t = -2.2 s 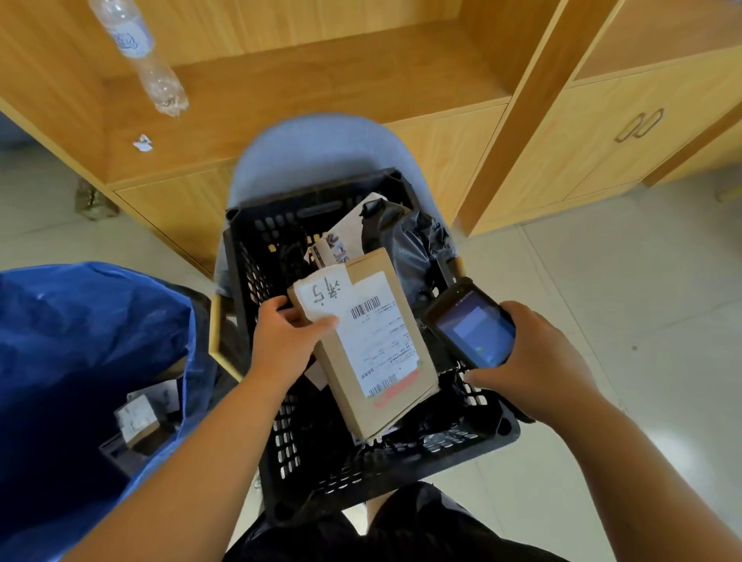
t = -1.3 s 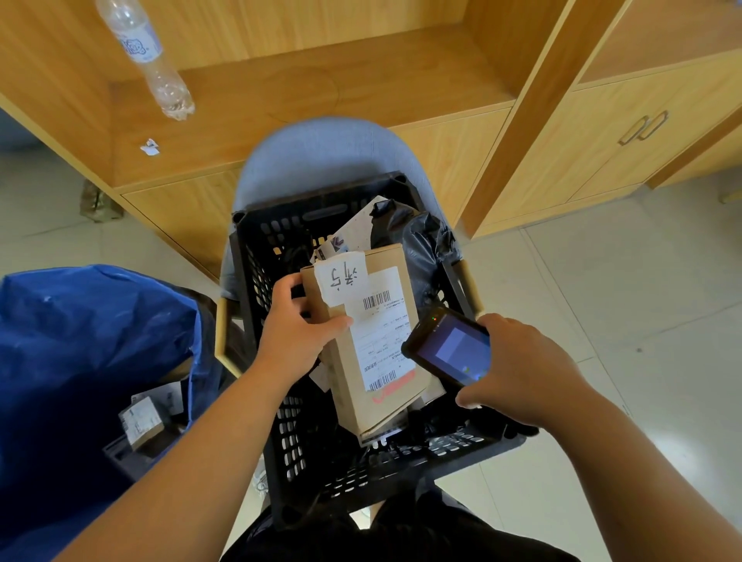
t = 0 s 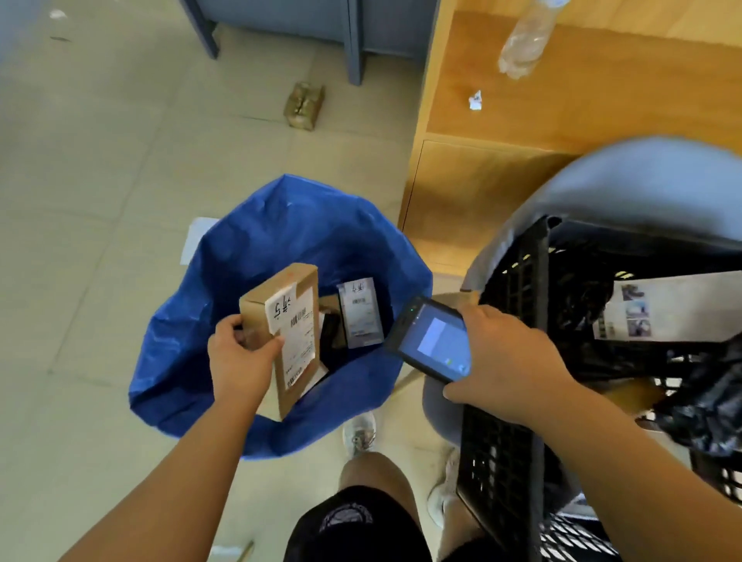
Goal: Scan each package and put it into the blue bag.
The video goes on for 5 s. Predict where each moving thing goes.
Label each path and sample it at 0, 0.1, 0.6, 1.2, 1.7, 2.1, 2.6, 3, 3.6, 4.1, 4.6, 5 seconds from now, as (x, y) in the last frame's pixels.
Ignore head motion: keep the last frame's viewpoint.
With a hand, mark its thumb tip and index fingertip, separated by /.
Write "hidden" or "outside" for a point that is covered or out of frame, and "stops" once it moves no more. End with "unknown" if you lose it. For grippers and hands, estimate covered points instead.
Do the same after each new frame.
black handheld scanner: (435, 341) (414, 327) (388, 307) (446, 338) (725, 476) outside outside outside outside outside outside outside
large brown box with handwritten tag: (284, 338) (284, 334) (323, 336) (335, 328) stops
wide black plastic parcel: (707, 408) (707, 408) (707, 408) (707, 408) (707, 408) (707, 408) outside outside (642, 421) (682, 458) (727, 428) (710, 407)
left hand: (282, 339)/(247, 316) (277, 330)/(251, 309) (307, 317)/(301, 313) (324, 332)/(318, 330) (493, 367)/(484, 353) (728, 421)/(689, 381) outside/(718, 362) outside (625, 388)/(575, 356) (656, 434)/(630, 416) (691, 415)/(677, 383) (671, 393)/(672, 372)
right hand: (439, 385)/(453, 316) (416, 368)/(430, 305) (388, 335)/(401, 294) (440, 376)/(466, 323) (710, 536)/outside outside outside outside outside outside outside outside

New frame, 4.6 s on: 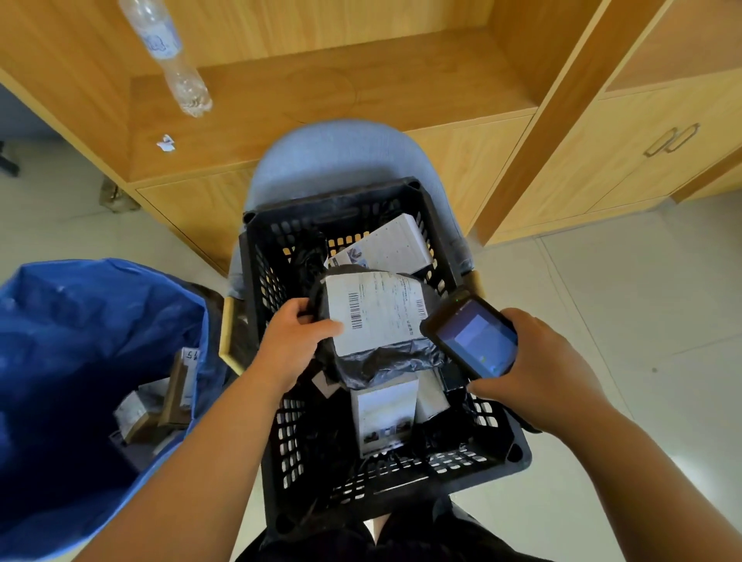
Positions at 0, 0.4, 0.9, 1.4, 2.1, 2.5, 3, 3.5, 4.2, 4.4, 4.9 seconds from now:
black handheld scanner: (474, 336) (439, 342) (431, 353) (365, 331) (106, 365) (126, 349) (129, 346) (223, 318) (488, 362) (485, 370) (478, 321)
wide black plastic parcel: (373, 324) (348, 313) (348, 312) (289, 340) (105, 421) (171, 386) (205, 382) stops
white box with shipping label: (385, 415) (385, 415) (385, 415) (385, 415) (385, 415) (385, 415) (385, 415) (385, 415) (387, 403) (388, 406) (361, 294)
left hand: (340, 327)/(329, 306) (314, 317)/(307, 301) (317, 318)/(302, 297) (222, 344)/(220, 328) (26, 421)/(21, 427) (117, 390)/(113, 390) (121, 417)/(120, 422) (142, 355)/(145, 344) (388, 404)/(368, 352) (382, 402)/(366, 362) (355, 326)/(348, 275)
right hand: (469, 385)/(493, 326) (441, 393)/(455, 317) (434, 404)/(449, 334) (365, 384)/(378, 294) (105, 404)/(120, 339) (125, 379)/(134, 327) (125, 380)/(140, 324) (214, 376)/(239, 293) (485, 412)/(506, 353) (481, 418)/(502, 356) (470, 371)/(494, 307)

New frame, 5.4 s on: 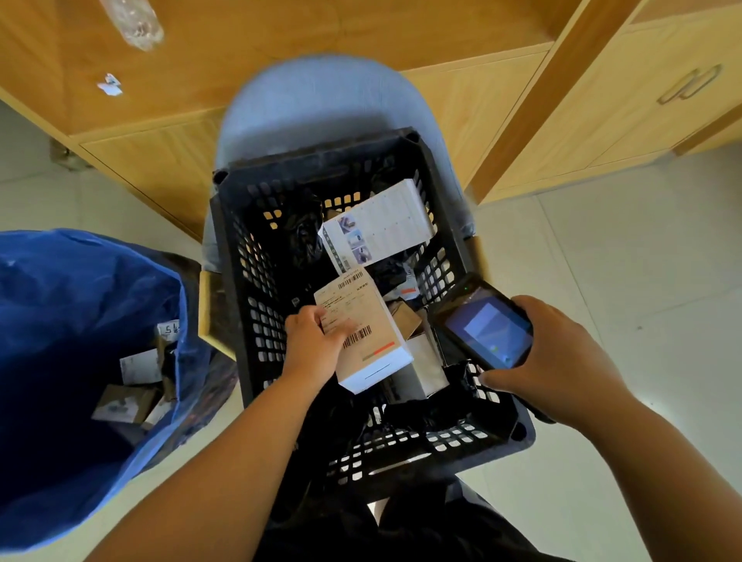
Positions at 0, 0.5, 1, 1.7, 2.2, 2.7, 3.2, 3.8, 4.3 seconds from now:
black handheld scanner: (485, 328) (487, 335) (451, 340) (430, 333) (244, 341) (63, 349) (77, 353) (63, 333) (268, 312)
white box with shipping label: (362, 329) (365, 324) (312, 264) (292, 272) (134, 393) (79, 420) (136, 404) (133, 394) (133, 394)
left hand: (354, 318)/(327, 310) (358, 319)/(352, 319) (310, 278)/(285, 262) (273, 279)/(252, 265) (58, 408)/(51, 411) (20, 419)/(4, 436) (90, 413)/(88, 415) (58, 388)/(60, 387) (146, 323)/(144, 314)
right hand: (477, 378)/(501, 313) (480, 386)/(502, 318) (455, 397)/(468, 317) (435, 388)/(445, 295) (258, 391)/(247, 293) (72, 385)/(70, 321) (85, 379)/(76, 325) (62, 373)/(75, 304) (260, 366)/(287, 279)

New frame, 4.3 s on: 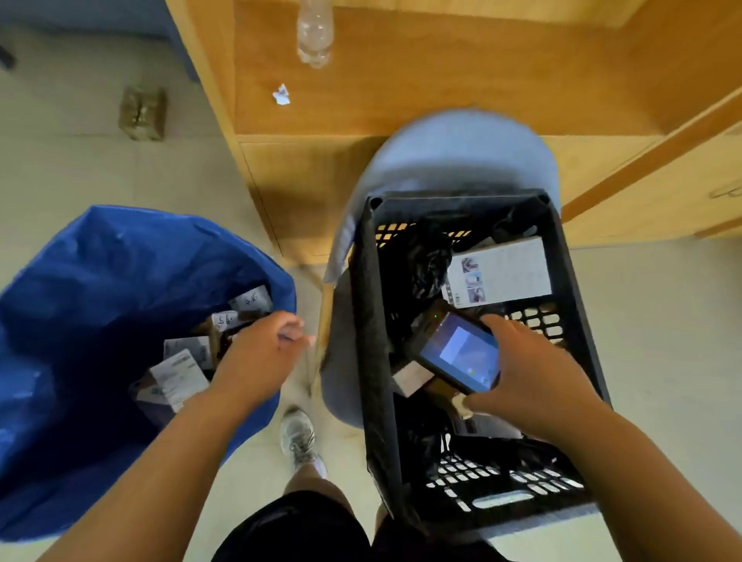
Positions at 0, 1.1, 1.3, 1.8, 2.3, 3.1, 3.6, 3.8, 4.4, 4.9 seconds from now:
black handheld scanner: (459, 350) (637, 362) (641, 365) (637, 385) (640, 398) (610, 401) (606, 403) (602, 397) (413, 379) (218, 360)
second white box with shipping label: (499, 272) (489, 304) (493, 314) (490, 360) (480, 356) (475, 298) (463, 292) (454, 307) (278, 399) (159, 407)
left hand: (313, 334)/(307, 324) (498, 310)/(494, 277) (504, 321)/(510, 294) (488, 365)/(496, 362) (495, 350)/(473, 351) (504, 321)/(468, 292) (493, 319)/(456, 291) (480, 322)/(442, 294) (252, 410)/(238, 401) (137, 402)/(114, 408)
right hand: (456, 400)/(475, 322) (635, 399)/(651, 353) (638, 403)/(655, 353) (633, 429)/(649, 378) (636, 440)/(652, 391) (616, 450)/(626, 388) (608, 454)/(622, 390) (601, 444)/(617, 376) (422, 429)/(416, 338) (229, 395)/(231, 345)

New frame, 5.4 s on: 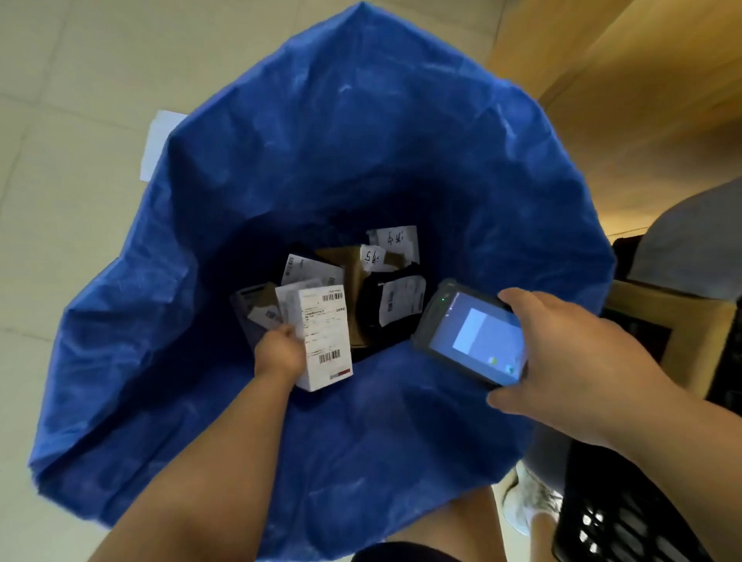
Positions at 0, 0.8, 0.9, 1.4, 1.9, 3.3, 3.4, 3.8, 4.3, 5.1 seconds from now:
black handheld scanner: (475, 336) outside outside outside outside outside outside outside outside (704, 468)
second white box with shipping label: (321, 336) (329, 308) stops
small flat brown cardboard box: outside outside outside outside outside outside outside outside outside (313, 387)
left hand: (300, 338)/(299, 332) (418, 375)/(396, 349) (498, 389)/(467, 352) outside outside outside outside outside outside (316, 418)/(291, 417)
right hand: (480, 396)/(494, 306) outside outside outside outside outside outside outside outside outside/(722, 406)

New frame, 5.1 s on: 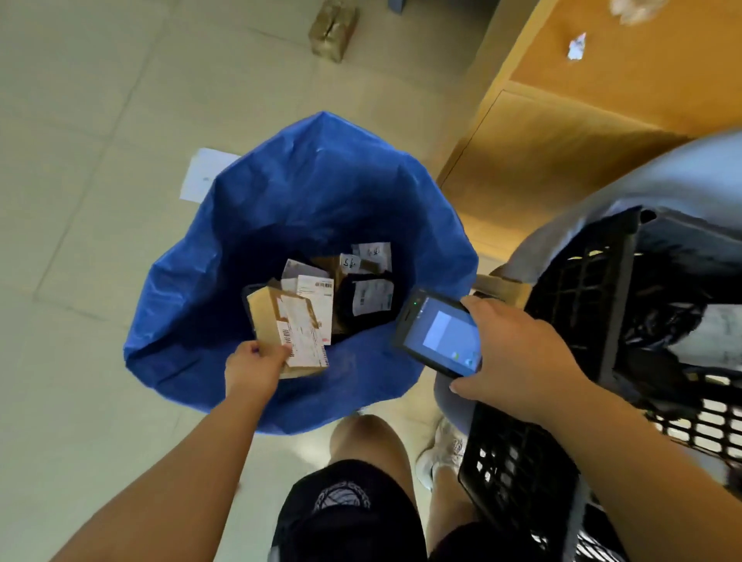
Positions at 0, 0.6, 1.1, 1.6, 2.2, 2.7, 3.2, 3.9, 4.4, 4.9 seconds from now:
black handheld scanner: (442, 335) (406, 313) (485, 324) outside outside outside outside outside outside outside
small flat brown cardboard box: (288, 331) (317, 318) (321, 313) stops
narrow black plastic parcel: (710, 336) (710, 336) (710, 336) (710, 336) (710, 336) (723, 342) outside (661, 417) (741, 378) (735, 376)
left hand: (285, 344)/(271, 347) (298, 333)/(297, 328) (342, 306)/(333, 299) (549, 355)/(532, 331) outside (734, 349)/outside outside (695, 470)/(641, 426) outside outside
right hand: (449, 382)/(456, 310) (403, 347)/(418, 284) (474, 375)/(510, 294) outside outside outside outside outside outside outside

